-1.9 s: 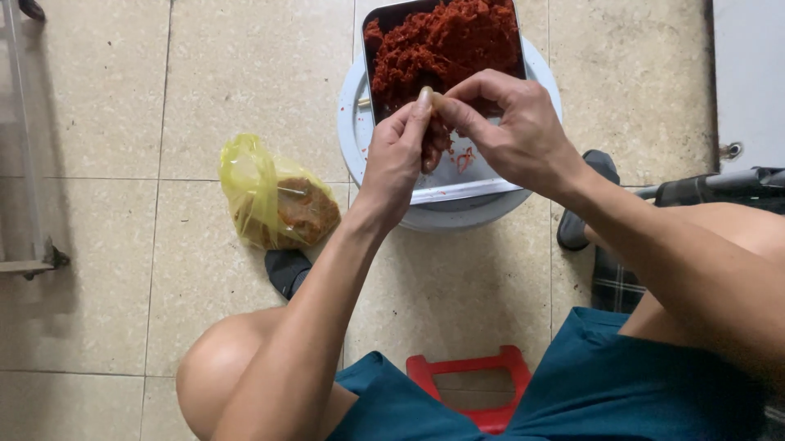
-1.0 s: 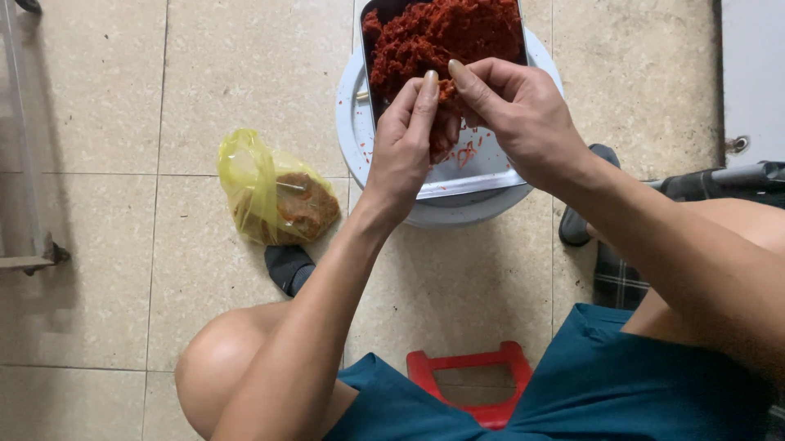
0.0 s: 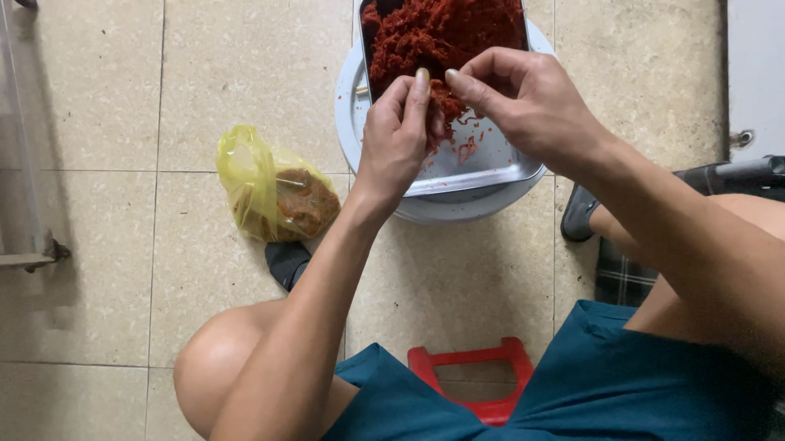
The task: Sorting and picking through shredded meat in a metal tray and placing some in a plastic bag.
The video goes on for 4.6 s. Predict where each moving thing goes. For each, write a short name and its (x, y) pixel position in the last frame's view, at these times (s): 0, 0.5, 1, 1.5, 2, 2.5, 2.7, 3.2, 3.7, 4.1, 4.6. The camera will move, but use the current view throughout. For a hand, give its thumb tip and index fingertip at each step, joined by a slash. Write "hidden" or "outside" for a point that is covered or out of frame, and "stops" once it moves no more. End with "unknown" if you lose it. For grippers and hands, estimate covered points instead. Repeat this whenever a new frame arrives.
left hand: (422, 80)/(437, 111) (441, 83)/(449, 117) (438, 86)/(455, 109) (439, 84)/(456, 107) (436, 82)/(448, 93) (428, 80)/(446, 93) (429, 77)/(451, 98) (439, 84)/(447, 95) stops
right hand: (455, 87)/(451, 95) (455, 91)/(449, 88) (460, 74)/(453, 78) (454, 83)/(449, 76) (447, 89)/(451, 89) (463, 74)/(452, 84) (457, 79)/(452, 84) (448, 81)/(445, 93) (452, 84)/(441, 88) (451, 86)/(440, 88) (450, 91)/(437, 87)

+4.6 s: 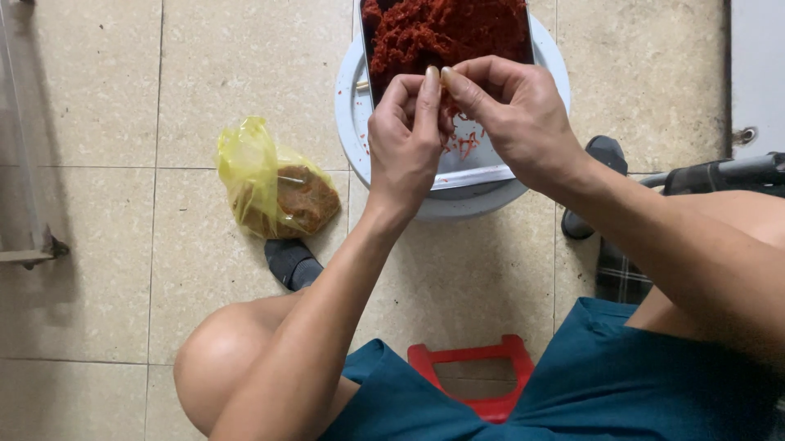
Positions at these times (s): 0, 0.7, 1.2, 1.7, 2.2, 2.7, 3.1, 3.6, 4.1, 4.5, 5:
left hand: (436, 81)/(450, 95) (435, 98)/(444, 124) (429, 83)/(440, 112) (436, 82)/(447, 93) (439, 85)/(448, 90) (430, 81)/(439, 92) stops
right hand: (451, 88)/(438, 85) (464, 93)/(461, 95) (437, 107)/(441, 101) (449, 81)/(450, 78) (462, 75)/(447, 84) (448, 85)/(443, 71) (450, 83)/(451, 77) (454, 73)/(452, 71) (453, 87)/(446, 75) (455, 75)/(451, 72) (454, 82)/(452, 71)

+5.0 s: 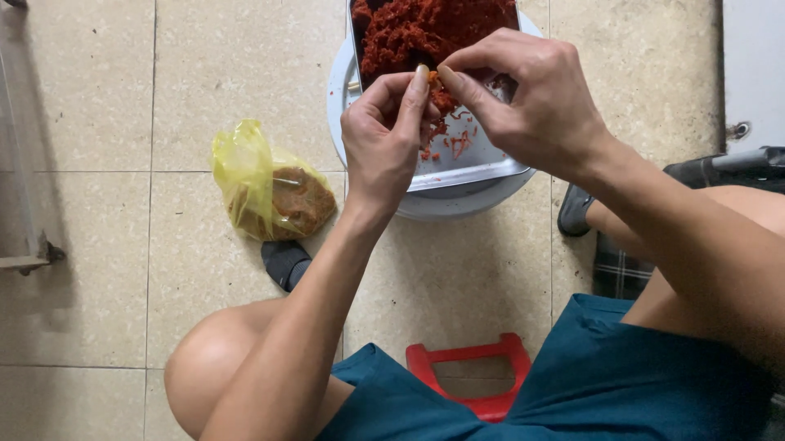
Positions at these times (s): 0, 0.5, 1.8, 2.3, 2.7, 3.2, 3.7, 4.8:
clump of red shredded meat: (438, 91) (441, 91) (444, 94) (446, 91) (440, 89) (448, 87) (442, 115) (434, 111)
left hand: (426, 81)/(435, 88) (430, 86)/(440, 89) (434, 85)/(446, 87) (437, 84)/(447, 82) (429, 83)/(438, 82) (438, 92)/(446, 87) (441, 125)/(436, 138) (400, 112)/(419, 95)
right hand: (447, 81)/(445, 69) (446, 76)/(447, 75) (450, 77)/(449, 72) (450, 71)/(448, 69) (456, 78)/(453, 63) (454, 68)/(456, 68) (465, 115)/(452, 102) (462, 125)/(446, 113)

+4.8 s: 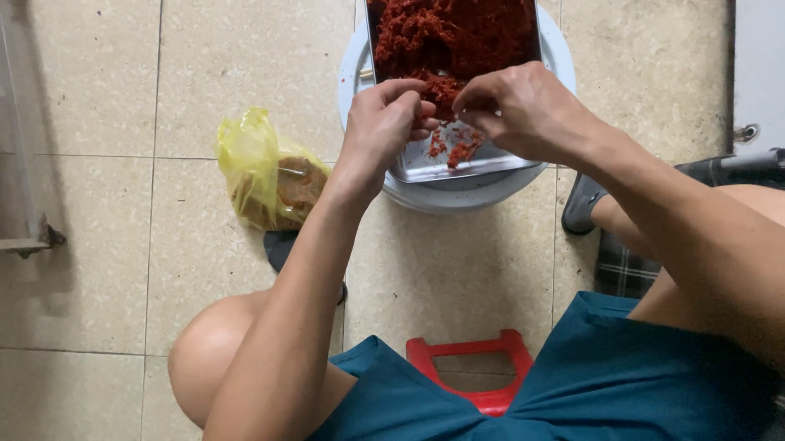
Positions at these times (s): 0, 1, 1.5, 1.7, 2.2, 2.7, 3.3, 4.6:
clump of red shredded meat: (443, 103) (444, 90) (447, 88) (452, 88) (447, 87) (450, 90) stops
left hand: (409, 102)/(428, 87) (444, 96)/(449, 75) (443, 99)/(446, 80) (449, 104)/(452, 83) (447, 106)/(443, 62) (440, 104)/(443, 81) (446, 103)/(447, 88) (444, 90)/(456, 86)
right hand: (471, 118)/(454, 106) (455, 81)/(456, 81) (467, 69)/(464, 65) (463, 68)/(464, 69) (461, 80)/(456, 68) (476, 48)/(478, 59) (464, 61)/(469, 67) (469, 52)/(459, 65)

